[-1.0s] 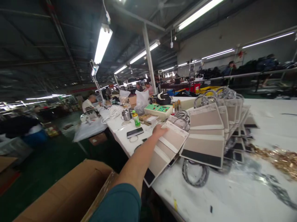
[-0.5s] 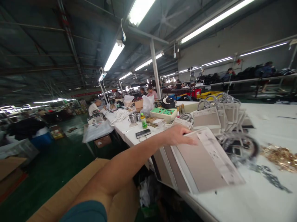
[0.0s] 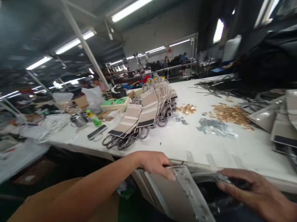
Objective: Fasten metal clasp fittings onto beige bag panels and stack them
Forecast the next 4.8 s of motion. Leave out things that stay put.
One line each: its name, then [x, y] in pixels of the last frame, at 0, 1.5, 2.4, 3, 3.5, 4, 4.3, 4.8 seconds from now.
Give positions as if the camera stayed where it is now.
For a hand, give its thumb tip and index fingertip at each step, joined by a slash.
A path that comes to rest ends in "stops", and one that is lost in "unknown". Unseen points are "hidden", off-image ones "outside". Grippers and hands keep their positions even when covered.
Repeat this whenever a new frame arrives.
beige bag panel with handles: [169, 194] [182, 183] [181, 178] [181, 180] [181, 178] [182, 180] [182, 182] [182, 183]
dark-handled metal hand tool: [232, 181] [219, 164] [218, 167] [225, 158] [247, 133] [222, 151] [214, 155] [214, 156]
small silver backing plate: hidden hidden hidden hidden [238, 136] [210, 156] [204, 158] [204, 159]
left hand: [176, 186]/[172, 183] [204, 160]/[204, 154] [208, 175]/[204, 158] [207, 175]/[203, 156] [207, 174]/[204, 159] [207, 174]/[204, 158] [208, 174]/[203, 157] [205, 167]/[205, 158]
right hand: [222, 187]/[219, 183] [213, 163]/[208, 158] [213, 166]/[207, 158] [216, 155]/[212, 151] [237, 135]/[241, 135] [210, 152]/[213, 154] [206, 158]/[208, 160] [206, 158]/[208, 160]

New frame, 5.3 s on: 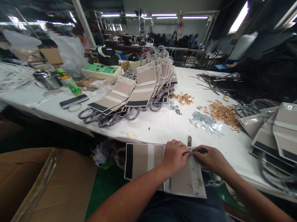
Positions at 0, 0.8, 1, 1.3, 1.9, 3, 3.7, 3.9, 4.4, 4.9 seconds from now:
beige bag panel with handles: [162, 169] [163, 168] [163, 168] [163, 168] [163, 166] [162, 164] [162, 164] [162, 165] [162, 166] [159, 162]
dark-handled metal hand tool: [203, 150] [203, 149] [203, 149] [203, 149] [207, 153] [207, 157] [207, 157] [207, 154] [205, 151] [191, 117]
right hand: [195, 152]/[193, 153] [197, 152]/[195, 154] [197, 152]/[195, 154] [197, 152]/[195, 154] [200, 154]/[195, 156] [198, 155]/[195, 156] [198, 155]/[195, 156] [198, 153]/[196, 156] [197, 154]/[197, 155] [186, 117]/[185, 118]

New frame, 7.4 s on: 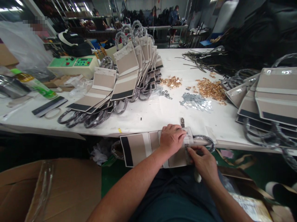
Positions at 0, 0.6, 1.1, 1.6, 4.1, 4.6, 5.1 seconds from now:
beige bag panel with handles: [156, 148] [158, 149] [159, 151] [159, 149] [164, 158] [163, 156] [164, 153]
dark-handled metal hand tool: [199, 162] [207, 159] [198, 126] [193, 123] [188, 122] [192, 123] [194, 122]
left hand: [185, 135]/[185, 134] [185, 134]/[185, 133] [185, 133]/[185, 132] [185, 133]/[184, 130] [182, 131]/[178, 132] [182, 130]/[178, 130] [188, 174]/[193, 153]
right hand: [189, 148]/[191, 150] [200, 143]/[200, 146] [208, 107]/[208, 110] [194, 106]/[195, 111] [186, 108]/[194, 118] [187, 111]/[194, 119] [187, 111]/[193, 119]

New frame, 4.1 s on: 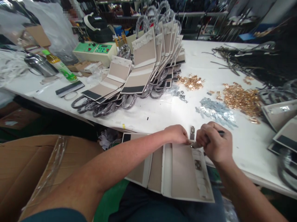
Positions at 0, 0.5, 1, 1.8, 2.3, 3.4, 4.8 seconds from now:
beige bag panel with handles: [165, 168] [164, 165] [165, 162] [164, 157] [165, 158] [164, 156] [162, 156]
dark-handled metal hand tool: [205, 140] [209, 141] [213, 141] [221, 143] [219, 155] [215, 154] hidden
small silver backing plate: [191, 145] [193, 145] [194, 143] [195, 140] [194, 142] [194, 140] hidden
left hand: [193, 144]/[187, 143] [193, 143]/[187, 140] [188, 195]/[200, 174] [184, 188]/[199, 167] [186, 188]/[201, 166] [187, 186]/[199, 162] [186, 188]/[197, 165]
right hand: [207, 122]/[215, 138] [206, 125]/[213, 137] [207, 126]/[212, 137] [216, 123]/[224, 137] [216, 137]/[221, 150] [230, 139]/[232, 149] unknown

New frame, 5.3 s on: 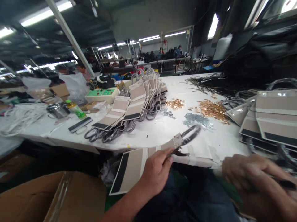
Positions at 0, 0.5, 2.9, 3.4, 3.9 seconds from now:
beige bag panel with handles: [145, 165] [167, 178] [211, 184] [217, 178] [209, 172]
dark-handled metal hand tool: [253, 179] [218, 142] hidden [192, 144] [198, 140]
small silver clasp washer: hidden hidden [201, 173] [185, 167] [184, 160]
left hand: [173, 158]/[177, 149] [142, 153]/[148, 140] [172, 178]/[179, 147] [183, 170]/[185, 170] [182, 160]/[183, 162]
right hand: [243, 165]/[245, 181] [204, 142]/[199, 146] unknown

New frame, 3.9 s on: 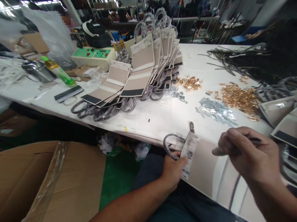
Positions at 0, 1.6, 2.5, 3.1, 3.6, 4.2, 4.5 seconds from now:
beige bag panel with handles: [227, 182] [230, 191] [240, 189] [236, 180] [235, 173] [233, 173] [232, 175]
dark-handled metal hand tool: [234, 147] [209, 156] [203, 142] [201, 149] [198, 149] [215, 139] [226, 132]
left hand: [190, 158]/[189, 158] [188, 163]/[189, 160] [179, 157]/[171, 146] [189, 152]/[194, 137] [187, 152]/[192, 137] [189, 152]/[193, 137] [187, 154]/[192, 137]
right hand: [224, 131]/[227, 139] [201, 142]/[208, 158] [198, 141]/[195, 139] [199, 146]/[197, 147] [198, 146]/[194, 141] [198, 148]/[192, 140] [215, 130]/[212, 129]

